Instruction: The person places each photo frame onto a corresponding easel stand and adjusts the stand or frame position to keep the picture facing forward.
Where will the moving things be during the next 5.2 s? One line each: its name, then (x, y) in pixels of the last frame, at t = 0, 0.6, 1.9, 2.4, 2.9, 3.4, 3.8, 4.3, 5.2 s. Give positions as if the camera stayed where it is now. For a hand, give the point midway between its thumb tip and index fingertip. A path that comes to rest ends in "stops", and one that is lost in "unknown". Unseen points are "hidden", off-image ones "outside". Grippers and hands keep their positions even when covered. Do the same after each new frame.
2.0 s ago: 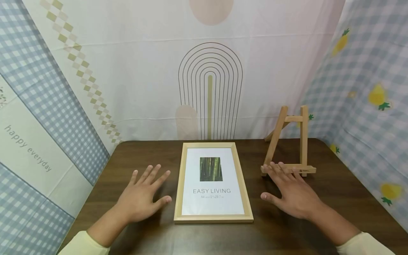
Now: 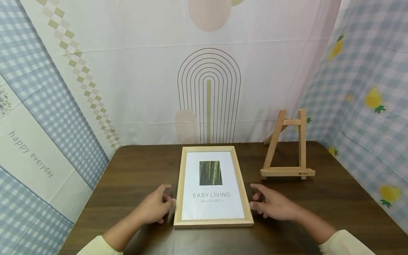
left hand: (175, 193) (178, 195) (184, 196) (181, 195) stops
right hand: (251, 194) (247, 195) (243, 199) (244, 196) (247, 194) (247, 192) stops

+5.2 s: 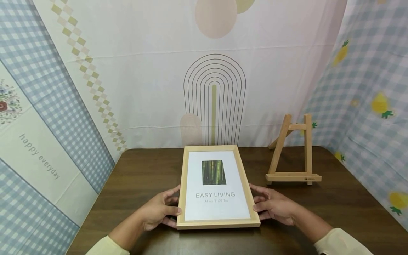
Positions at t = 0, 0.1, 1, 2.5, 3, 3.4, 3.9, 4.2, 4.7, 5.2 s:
light wooden photo frame with forest print: (215, 184) (215, 183) (216, 177) (217, 166) (217, 164) (217, 161) (219, 158) (219, 157) (221, 154) (223, 151)
left hand: (183, 197) (183, 197) (184, 192) (185, 185) (185, 184) (186, 182) (187, 180) (187, 179) (189, 176) (191, 174)
right hand: (252, 194) (251, 194) (252, 189) (254, 181) (254, 180) (255, 179) (256, 177) (256, 176) (258, 173) (260, 171)

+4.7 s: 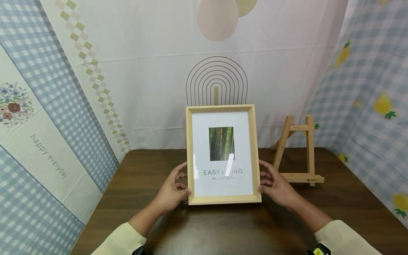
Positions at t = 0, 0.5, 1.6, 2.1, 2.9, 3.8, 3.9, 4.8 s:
light wooden photo frame with forest print: (222, 154) (225, 152) (230, 146) (231, 144) (233, 142) (237, 138) stops
left hand: (191, 177) (193, 174) (197, 169) (198, 167) (201, 165) (202, 162) stops
right hand: (260, 173) (261, 171) (266, 166) (268, 164) (271, 162) (273, 159) stops

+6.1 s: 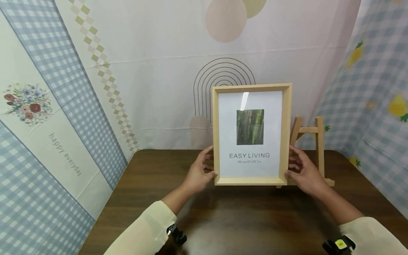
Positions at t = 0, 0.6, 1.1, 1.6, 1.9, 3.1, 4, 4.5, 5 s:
light wooden photo frame with forest print: (251, 136) (252, 136) (254, 135) (256, 135) (256, 135) (262, 131) (265, 133) (267, 132) (269, 133)
left hand: (217, 159) (218, 160) (220, 159) (221, 159) (221, 159) (228, 155) (231, 156) stops
right hand: (288, 158) (290, 159) (292, 158) (293, 158) (294, 158) (298, 153) (302, 156) (304, 155) (306, 156)

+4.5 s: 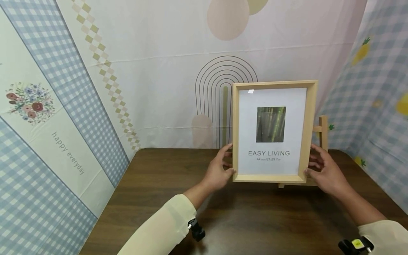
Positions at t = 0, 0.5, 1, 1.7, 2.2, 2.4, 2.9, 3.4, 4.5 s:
light wooden photo frame with forest print: (271, 132) (273, 133) (275, 131) (278, 127) (281, 128) (283, 129) (285, 130) (284, 130) (291, 130)
left hand: (235, 156) (237, 156) (239, 154) (243, 150) (245, 151) (246, 152) (248, 153) (248, 153) (252, 153)
right hand: (309, 156) (311, 157) (313, 154) (315, 148) (319, 150) (321, 151) (323, 153) (323, 152) (329, 154)

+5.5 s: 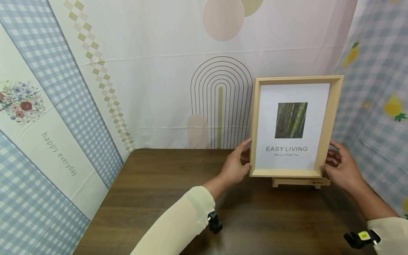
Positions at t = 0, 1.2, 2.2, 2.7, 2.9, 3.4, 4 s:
light wooden photo frame with forest print: (290, 127) (296, 127) (300, 128) (304, 128) stops
left hand: (252, 151) (257, 151) (261, 151) (264, 152) stops
right hand: (327, 152) (332, 151) (336, 152) (339, 152) (340, 153) stops

